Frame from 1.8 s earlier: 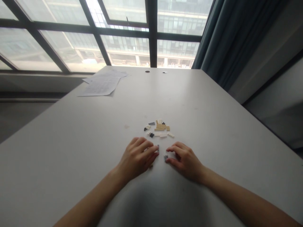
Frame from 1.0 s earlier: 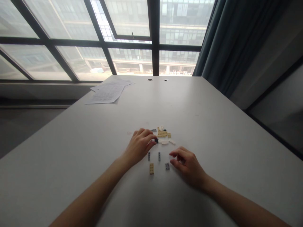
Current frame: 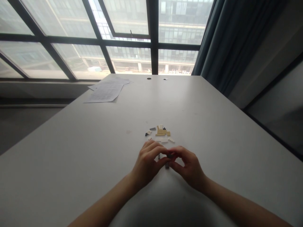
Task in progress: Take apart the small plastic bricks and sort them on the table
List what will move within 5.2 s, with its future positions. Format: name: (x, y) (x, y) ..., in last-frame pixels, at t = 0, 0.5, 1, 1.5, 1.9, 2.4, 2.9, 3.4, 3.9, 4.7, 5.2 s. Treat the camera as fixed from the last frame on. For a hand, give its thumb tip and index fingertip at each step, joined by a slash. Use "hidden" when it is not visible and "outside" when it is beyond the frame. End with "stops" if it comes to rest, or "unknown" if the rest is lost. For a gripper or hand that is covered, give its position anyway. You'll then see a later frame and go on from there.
small black brick: (169, 155) (172, 156) (176, 154) (170, 153) (169, 153) (169, 153) (169, 153) (169, 153) (169, 153) hidden hidden
narrow long tan plate: (160, 135) (160, 135) (160, 135) (160, 135) (160, 135) (160, 135) (160, 135) (161, 135) (161, 138) (163, 148) (164, 148)
left hand: (170, 156)/(168, 156) (170, 158)/(168, 156) (148, 143)/(148, 144) (144, 137)/(144, 138) (147, 152)/(149, 149) (146, 156)/(149, 150) (145, 155)/(148, 151) (157, 135)/(157, 135) (158, 138)/(157, 139) (160, 148)/(160, 150) (160, 150)/(161, 152)
right hand: (169, 163)/(169, 152) (172, 161)/(168, 157) (178, 156)/(175, 153) (172, 156)/(169, 153) (167, 156)/(164, 149) (159, 161)/(157, 151) (162, 155)/(160, 146) (176, 140)/(175, 140) (174, 141)/(173, 140) (168, 151)/(164, 149) (170, 151)/(166, 150)

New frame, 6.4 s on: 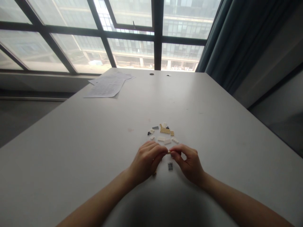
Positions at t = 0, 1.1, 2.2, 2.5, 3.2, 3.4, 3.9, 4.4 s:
narrow long tan plate: (169, 151) (169, 152) (169, 154) (169, 154) (168, 156) stops
left hand: (165, 153)/(167, 154) (166, 156)/(169, 158) (167, 158)/(168, 157) (166, 156)/(166, 156) (167, 157)/(165, 160) (167, 158)/(165, 161) (167, 159)/(165, 161) (169, 160)/(165, 162)
right hand: (173, 153)/(170, 153) (172, 155)/(170, 156) (172, 155)/(170, 155) (170, 157)/(170, 156) (170, 157)/(170, 159) (170, 157)/(171, 160) (170, 156)/(171, 160) (171, 155)/(179, 165)

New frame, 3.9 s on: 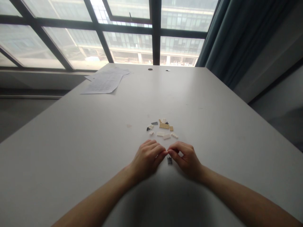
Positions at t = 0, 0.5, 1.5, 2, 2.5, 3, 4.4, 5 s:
narrow long tan plate: (167, 151) (168, 153) (165, 157) (166, 162) (179, 140) (179, 148) (181, 147) (180, 145)
left hand: (166, 153)/(164, 156) (168, 154)/(164, 157) (167, 148)/(160, 156) (170, 152)/(162, 159) (142, 148)/(141, 149) (141, 149)/(142, 149) (154, 133)/(155, 129) (161, 127)/(160, 125)
right hand: (169, 151)/(170, 155) (170, 149)/(178, 159) (165, 165)/(166, 154) (163, 172)/(163, 151) (178, 149)/(179, 135) (177, 156)/(177, 143) (180, 155)/(180, 142) (179, 154)/(179, 141)

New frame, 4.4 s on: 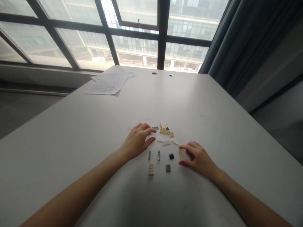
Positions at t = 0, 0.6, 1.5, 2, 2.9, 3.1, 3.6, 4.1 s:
narrow long tan plate: (180, 154) (183, 153) (190, 147) (195, 149) (196, 158) stops
narrow long tan plate: (165, 132) (165, 132) (170, 132) (175, 139) (189, 158) (193, 158) (195, 160) (195, 160)
left hand: (154, 138)/(156, 134) (162, 132)/(161, 130) (167, 132)/(164, 133) (176, 147)/(177, 149) (184, 165)/(182, 154) (186, 165)/(184, 154) (186, 162)/(185, 149) (163, 129)/(161, 129)
right hand: (179, 163)/(179, 149) (179, 162)/(179, 148) (182, 152)/(183, 143) (187, 154)/(186, 144) (190, 166)/(187, 151) (189, 166)/(187, 152) (189, 166)/(187, 150) (191, 158)/(189, 150)

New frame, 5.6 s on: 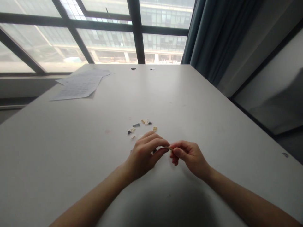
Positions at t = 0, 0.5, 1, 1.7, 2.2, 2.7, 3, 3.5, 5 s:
wide long tan plate: (170, 149) (170, 145) (163, 149) (165, 149) stops
left hand: (168, 149)/(170, 147) (173, 152)/(170, 139) (164, 156)/(164, 142) (164, 156)/(165, 144) (165, 154)/(164, 139) (131, 137)/(133, 133) (133, 137)/(134, 136) (130, 140)/(130, 138) (140, 136)/(140, 137)
right hand: (174, 149)/(171, 150) (173, 148)/(171, 157) (175, 156)/(173, 140) (171, 156)/(169, 143) (170, 156)/(169, 141) (172, 150)/(170, 141) (173, 150)/(171, 142) (174, 149)/(171, 144) (168, 142)/(167, 138)

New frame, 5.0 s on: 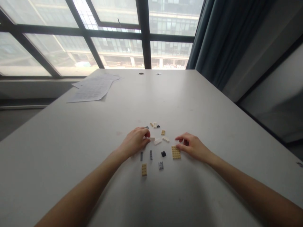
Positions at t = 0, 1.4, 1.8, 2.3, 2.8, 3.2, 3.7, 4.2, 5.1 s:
long white plate: (151, 139) (181, 175) (184, 173) (182, 172) hidden hidden hidden hidden (179, 169)
narrow white brick: (166, 139) (183, 166) (183, 161) (180, 165) (181, 166) (181, 166) (180, 165) stops
left hand: (149, 138)/(149, 139) (177, 174)/(174, 179) (180, 175)/(177, 178) (186, 197)/(185, 185) (184, 194)/(185, 181) (185, 192)/(183, 180) (184, 191)/(182, 179) (179, 182)/(180, 173) (144, 135)/(142, 133)
right hand: (177, 145)/(175, 141) (186, 167)/(183, 168) (186, 162)/(185, 167) (182, 165)/(180, 168) (186, 173)/(181, 166) (184, 168)/(180, 167) (182, 167)/(179, 165) (183, 165)/(180, 161) (185, 155)/(183, 154)

